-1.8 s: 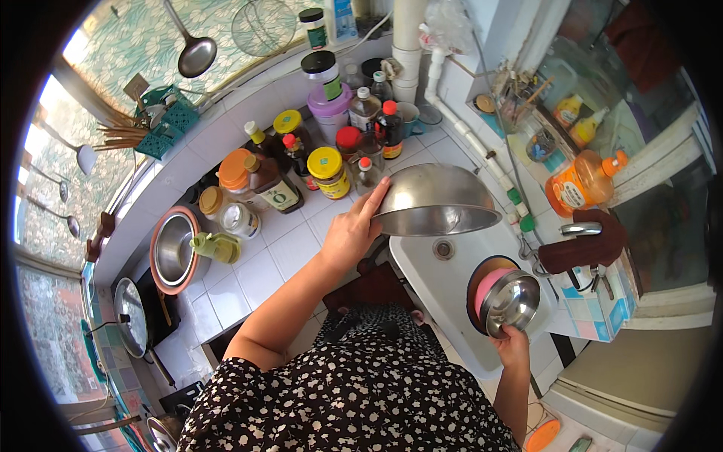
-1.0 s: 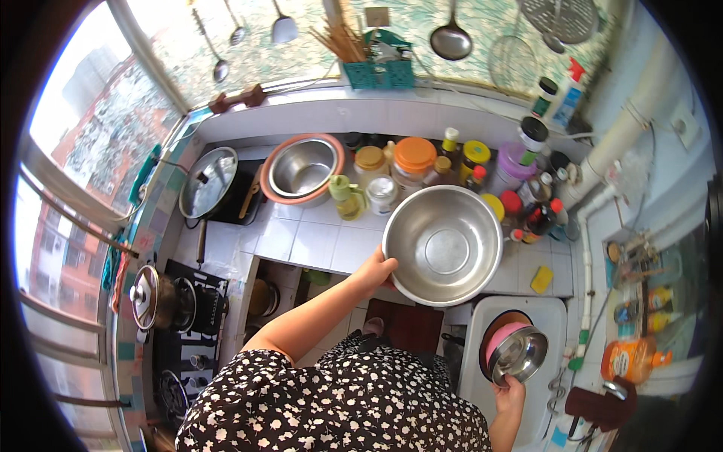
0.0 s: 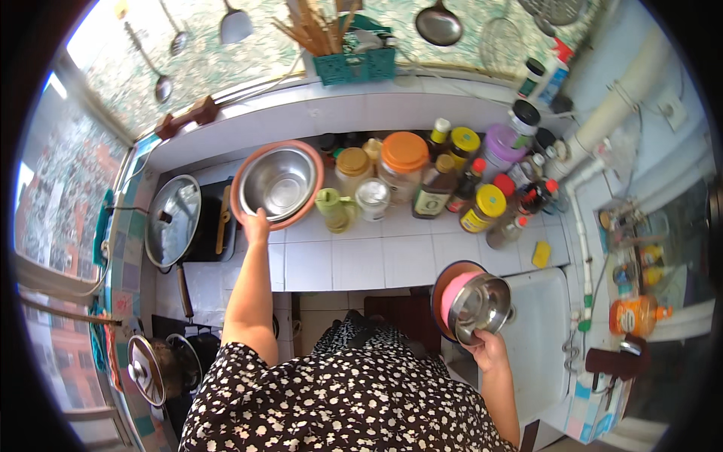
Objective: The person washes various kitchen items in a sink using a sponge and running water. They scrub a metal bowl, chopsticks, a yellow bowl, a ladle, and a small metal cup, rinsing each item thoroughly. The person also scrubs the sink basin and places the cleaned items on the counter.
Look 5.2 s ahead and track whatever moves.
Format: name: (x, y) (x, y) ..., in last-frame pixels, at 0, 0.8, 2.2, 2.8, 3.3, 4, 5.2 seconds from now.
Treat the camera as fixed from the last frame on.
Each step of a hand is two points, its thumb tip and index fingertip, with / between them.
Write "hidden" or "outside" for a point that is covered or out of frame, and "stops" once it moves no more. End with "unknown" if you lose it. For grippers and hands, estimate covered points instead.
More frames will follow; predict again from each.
small steel bowl: (480, 308) (542, 385) (512, 382) (377, 401) (324, 405) (314, 390) hidden
orange bowl with blue rim: (458, 295) (551, 367) (516, 365) (388, 390) (336, 394) (324, 363) hidden
pink bowl: (458, 296) (552, 362) (515, 358) hidden hidden hidden hidden
left hand: (261, 211)/(250, 214) (538, 386)/(539, 344) (495, 373)/(488, 355) (367, 410)/(359, 399) (318, 414)/(307, 404) (321, 403)/(311, 399) (280, 387)/(281, 387)
right hand: (477, 330)/(472, 321) (541, 390)/(556, 379) (535, 386)/(531, 360) (403, 382)/(396, 372) (347, 401)/(341, 385) (334, 361)/(331, 350) (273, 305)/(271, 301)

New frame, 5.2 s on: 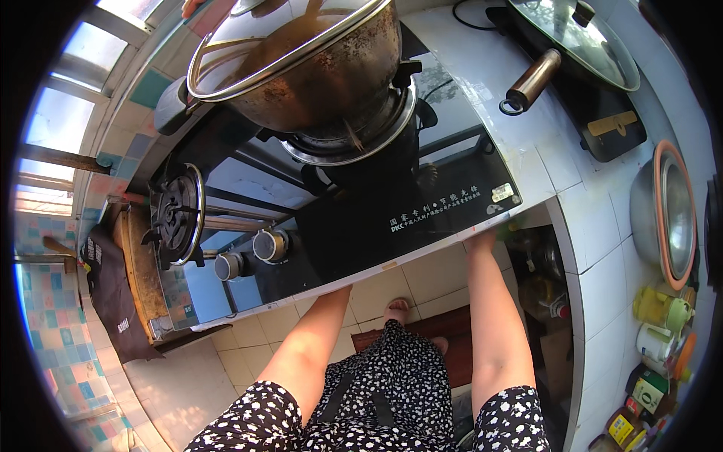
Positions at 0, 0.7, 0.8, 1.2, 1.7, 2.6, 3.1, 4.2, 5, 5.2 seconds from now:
left hand: (350, 252)/(351, 252) (402, 323)/(402, 325) (428, 339)/(425, 341) (517, 421)/(505, 421) outside unknown
right hand: (485, 211)/(482, 201) (514, 369)/(511, 365) (516, 402)/(514, 398) outside outside outside outside outside outside outside

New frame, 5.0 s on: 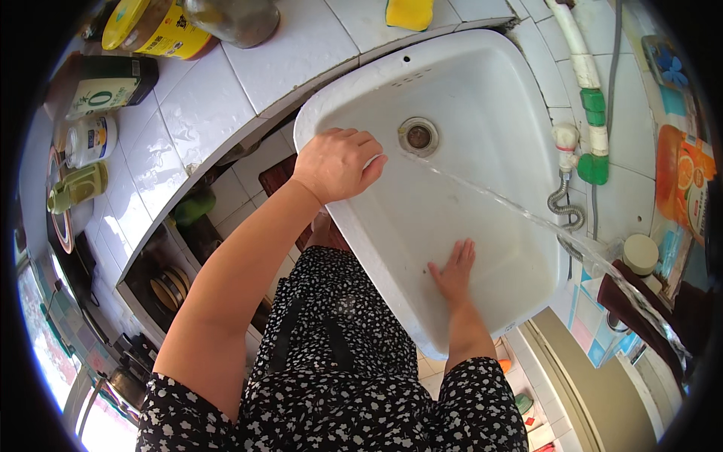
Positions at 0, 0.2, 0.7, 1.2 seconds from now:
right hand: (433, 260)/(459, 238) (415, 206)/(434, 183) (449, 231)/(460, 252) (433, 279)/(453, 247)

